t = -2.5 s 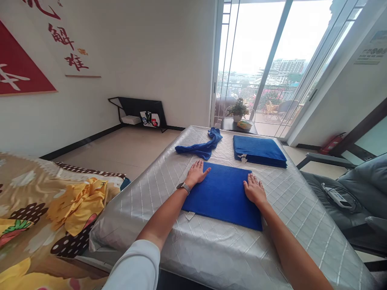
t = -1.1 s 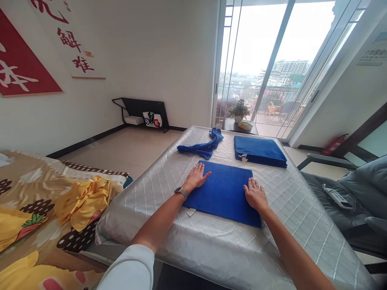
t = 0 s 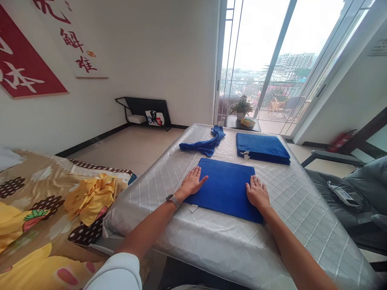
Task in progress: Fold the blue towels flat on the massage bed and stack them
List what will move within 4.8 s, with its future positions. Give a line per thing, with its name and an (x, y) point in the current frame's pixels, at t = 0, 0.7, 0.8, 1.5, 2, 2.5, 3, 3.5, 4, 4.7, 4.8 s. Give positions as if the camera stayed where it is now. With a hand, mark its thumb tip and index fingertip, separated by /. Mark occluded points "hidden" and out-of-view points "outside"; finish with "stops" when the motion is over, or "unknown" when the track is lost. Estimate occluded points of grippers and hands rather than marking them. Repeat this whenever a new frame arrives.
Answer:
left hand: (206, 178)/(199, 169) (246, 197)/(242, 183) (252, 203)/(248, 188) (204, 195)/(201, 181) (214, 201)/(211, 185) (243, 217)/(243, 198) (203, 202)/(199, 186) unknown
right hand: (247, 184)/(252, 177) (247, 199)/(250, 189) (247, 200)/(250, 189) (249, 201)/(252, 190) (249, 213)/(252, 201) (249, 214)/(252, 202) (249, 214)/(253, 202) (251, 210)/(254, 199) (247, 193)/(251, 184) stops

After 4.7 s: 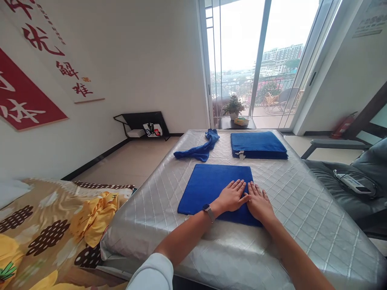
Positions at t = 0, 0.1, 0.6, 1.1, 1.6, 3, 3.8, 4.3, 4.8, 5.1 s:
left hand: (250, 197)/(247, 183) (242, 193)/(239, 180) (201, 175)/(196, 170) (203, 175)/(196, 169) (220, 181)/(217, 172) (206, 169)/(200, 164) (220, 171)/(215, 163) (247, 174)/(244, 167) (211, 168)/(206, 163) (208, 167)/(203, 163)
right hand: (248, 195)/(248, 184) (247, 194)/(248, 184) (247, 194)/(250, 184) (244, 178)/(248, 171) (244, 179)/(248, 171) (244, 176)/(248, 170) (244, 172)/(247, 166) stops

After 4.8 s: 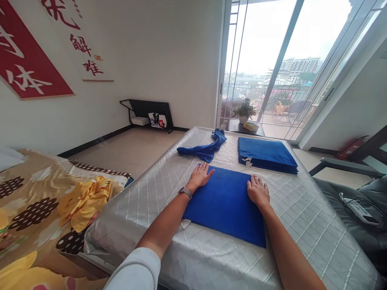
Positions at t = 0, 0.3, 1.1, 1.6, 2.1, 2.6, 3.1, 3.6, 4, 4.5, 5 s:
left hand: (215, 171)/(210, 165) (212, 169)/(206, 164) (212, 169)/(205, 162) (256, 189)/(251, 180) (218, 174)/(213, 167) (211, 173)/(206, 165) (211, 172)/(206, 165) (244, 192)/(241, 180) (248, 193)/(243, 182) (210, 183)/(205, 173) (206, 179)/(201, 171)

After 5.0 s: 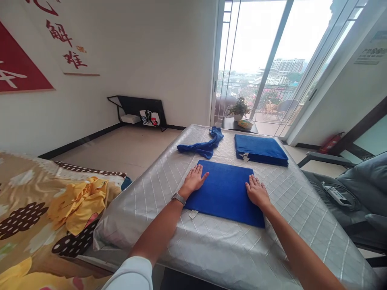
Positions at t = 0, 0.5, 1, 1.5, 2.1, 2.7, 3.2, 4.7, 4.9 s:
left hand: (208, 174)/(201, 167) (211, 175)/(204, 166) (257, 192)/(251, 181) (212, 183)/(205, 172) (211, 182)/(203, 172) (260, 202)/(255, 187) (208, 190)/(202, 178) (204, 203)/(197, 187) (204, 204)/(197, 187)
right hand: (247, 184)/(250, 177) (247, 189)/(250, 181) (249, 192)/(249, 181) (247, 189)/(250, 181) (247, 196)/(251, 187) (250, 200)/(249, 188) (248, 196)/(251, 187) (250, 212)/(253, 199) (249, 217)/(253, 204)

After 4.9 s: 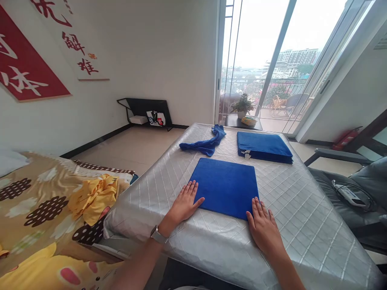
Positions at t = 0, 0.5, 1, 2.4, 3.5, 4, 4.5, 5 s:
left hand: (204, 199)/(198, 184) (257, 226)/(252, 204) (206, 206)/(201, 190) (253, 200)/(246, 186) (207, 189)/(202, 177) (252, 191)/(246, 178) (215, 176)/(209, 167) (210, 174)/(202, 165)
right hand: (248, 214)/(253, 201) (249, 221)/(248, 207) (248, 218)/(252, 204) (249, 197)/(252, 187) (247, 182)/(252, 175) (248, 184)/(251, 176) (247, 182)/(252, 175) (247, 174)/(250, 169)

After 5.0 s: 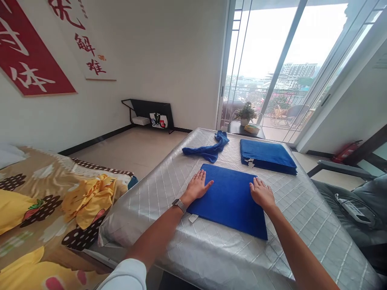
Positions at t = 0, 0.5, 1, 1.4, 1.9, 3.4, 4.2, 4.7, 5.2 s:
left hand: (213, 182)/(205, 172) (212, 182)/(205, 172) (247, 185)/(241, 175) (251, 182)/(246, 175) (214, 170)/(207, 164) (214, 171)/(207, 164) (229, 178)/(226, 170) (262, 181)/(258, 176) (245, 179)/(240, 172)

